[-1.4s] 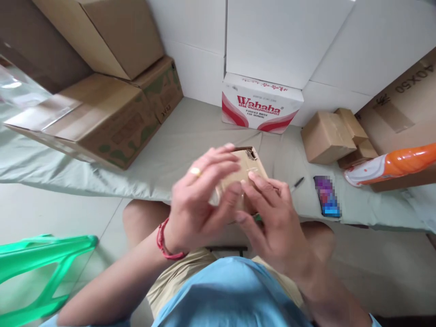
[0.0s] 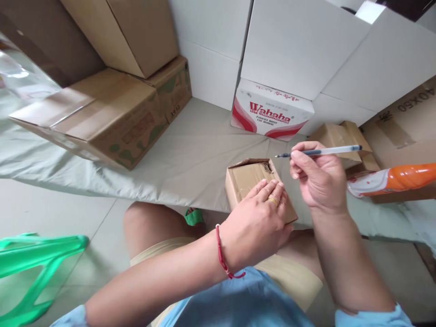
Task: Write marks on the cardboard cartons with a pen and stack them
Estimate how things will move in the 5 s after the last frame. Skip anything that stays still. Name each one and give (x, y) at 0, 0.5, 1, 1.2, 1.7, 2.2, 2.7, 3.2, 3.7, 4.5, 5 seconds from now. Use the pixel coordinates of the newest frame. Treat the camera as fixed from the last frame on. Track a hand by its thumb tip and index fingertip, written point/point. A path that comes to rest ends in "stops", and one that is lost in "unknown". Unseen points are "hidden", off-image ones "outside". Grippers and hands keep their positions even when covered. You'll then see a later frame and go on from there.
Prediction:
pen with black grip: (319, 152) (309, 167) (302, 164) (297, 164) (305, 167) (305, 169) (299, 164) (293, 161) (308, 166) (295, 162) (301, 161)
left hand: (294, 226)/(286, 194) (294, 230)/(289, 199) (293, 231)/(288, 202) stops
right hand: (292, 152)/(292, 151) (288, 164)/(280, 172) (283, 164)/(277, 173) (280, 164)/(275, 172) (287, 166)/(280, 173) (288, 169)/(279, 175) (281, 161)/(277, 169) (278, 160)/(274, 169) (287, 159)/(282, 168) (281, 160)/(279, 171) (285, 159)/(283, 168)

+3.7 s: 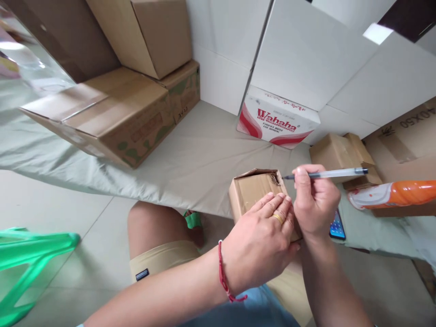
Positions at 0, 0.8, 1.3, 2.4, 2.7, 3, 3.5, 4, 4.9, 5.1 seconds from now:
plain brown cardboard carton: (260, 198) (260, 195) (258, 195) (259, 195) (264, 193) (272, 203) stops
pen with black grip: (326, 174) (313, 169) (321, 168) (310, 166) (364, 184) (313, 207) (305, 199) stops
black smartphone: (337, 223) (337, 223) (337, 223) (337, 223) (337, 223) (337, 223) (337, 223) (338, 214) (335, 218) (337, 218)
left hand: (302, 241)/(296, 210) (301, 240)/(295, 212) (304, 239)/(295, 210) (302, 240)/(295, 211) (305, 238)/(292, 219) (260, 239)/(268, 217) (238, 256)/(215, 193) (251, 255)/(239, 177) (254, 240)/(259, 184) (254, 240)/(259, 185)
right hand: (299, 166)/(292, 175) (293, 166)/(289, 177) (297, 165)/(293, 174) (290, 165)/(287, 174) (336, 181)/(329, 186) (305, 205)/(313, 212) (332, 209)/(345, 207) (319, 218)/(343, 220) (322, 217)/(336, 220) unknown

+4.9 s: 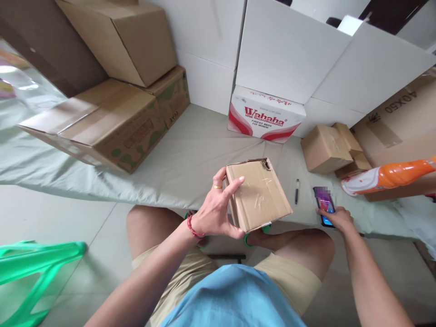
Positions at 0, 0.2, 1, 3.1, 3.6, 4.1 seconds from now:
plain brown cardboard carton: (258, 194) (258, 194) (253, 194) (239, 230) (261, 248) (326, 154)
black smartphone: (325, 206) (323, 205) (290, 188) (328, 206) stops
left hand: (246, 232)/(244, 178) (246, 231)/(244, 179) (251, 233)/(229, 171) (195, 204)/(220, 191) (218, 208)/(246, 208) (224, 214)/(226, 209)

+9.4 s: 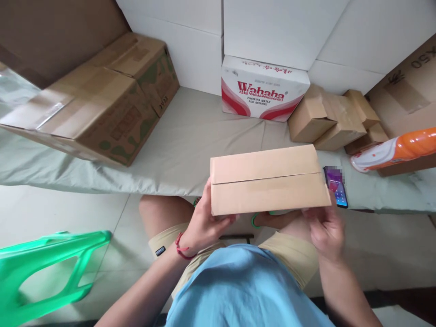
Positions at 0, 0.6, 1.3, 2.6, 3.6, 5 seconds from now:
plain brown cardboard carton: (268, 180) (253, 186) (260, 181) (264, 166) (258, 168) (258, 167)
pen with black grip: hidden (299, 168) (299, 168) (299, 168) (374, 106) hidden
left hand: (237, 214)/(223, 172) (214, 194)/(210, 182) (215, 193)/(218, 180) (280, 225)/(288, 200) (272, 199)/(277, 191) (277, 199)/(272, 187)

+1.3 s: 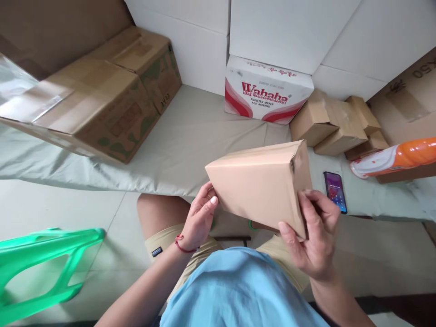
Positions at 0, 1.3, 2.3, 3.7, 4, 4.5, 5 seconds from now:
plain brown cardboard carton: (262, 184) (267, 169) (261, 172) stops
pen with black grip: (302, 172) (302, 172) (381, 114) hidden (357, 113) (296, 130) (291, 142)
left hand: (216, 196)/(219, 181) (283, 231)/(292, 206) (274, 203)/(280, 196) (280, 204)/(275, 191) (280, 205)/(275, 191) (281, 203)/(276, 191) (252, 203)/(260, 180)
right hand: (284, 222)/(305, 193) (340, 181)/(330, 169) (347, 115)/(355, 115) unknown

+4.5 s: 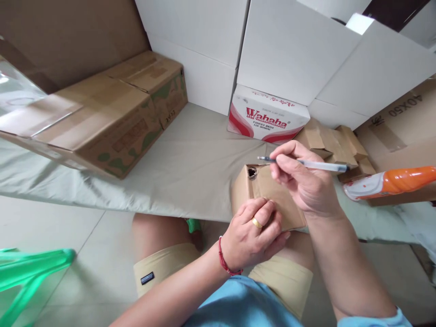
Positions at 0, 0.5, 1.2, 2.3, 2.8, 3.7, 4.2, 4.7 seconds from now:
pen with black grip: (304, 163) (297, 171) (285, 174) (287, 169) (287, 165) (293, 166) (283, 148) (281, 148)
left hand: (288, 233)/(283, 219) (263, 234)/(268, 207) (269, 246)/(265, 204) stops
right hand: (276, 154)/(272, 157) (271, 170)/(271, 175) (263, 173)/(264, 181) (268, 165)/(268, 173) (265, 162)/(262, 169) (266, 162)/(265, 167) (260, 156)/(264, 164) (256, 158)/(262, 166)

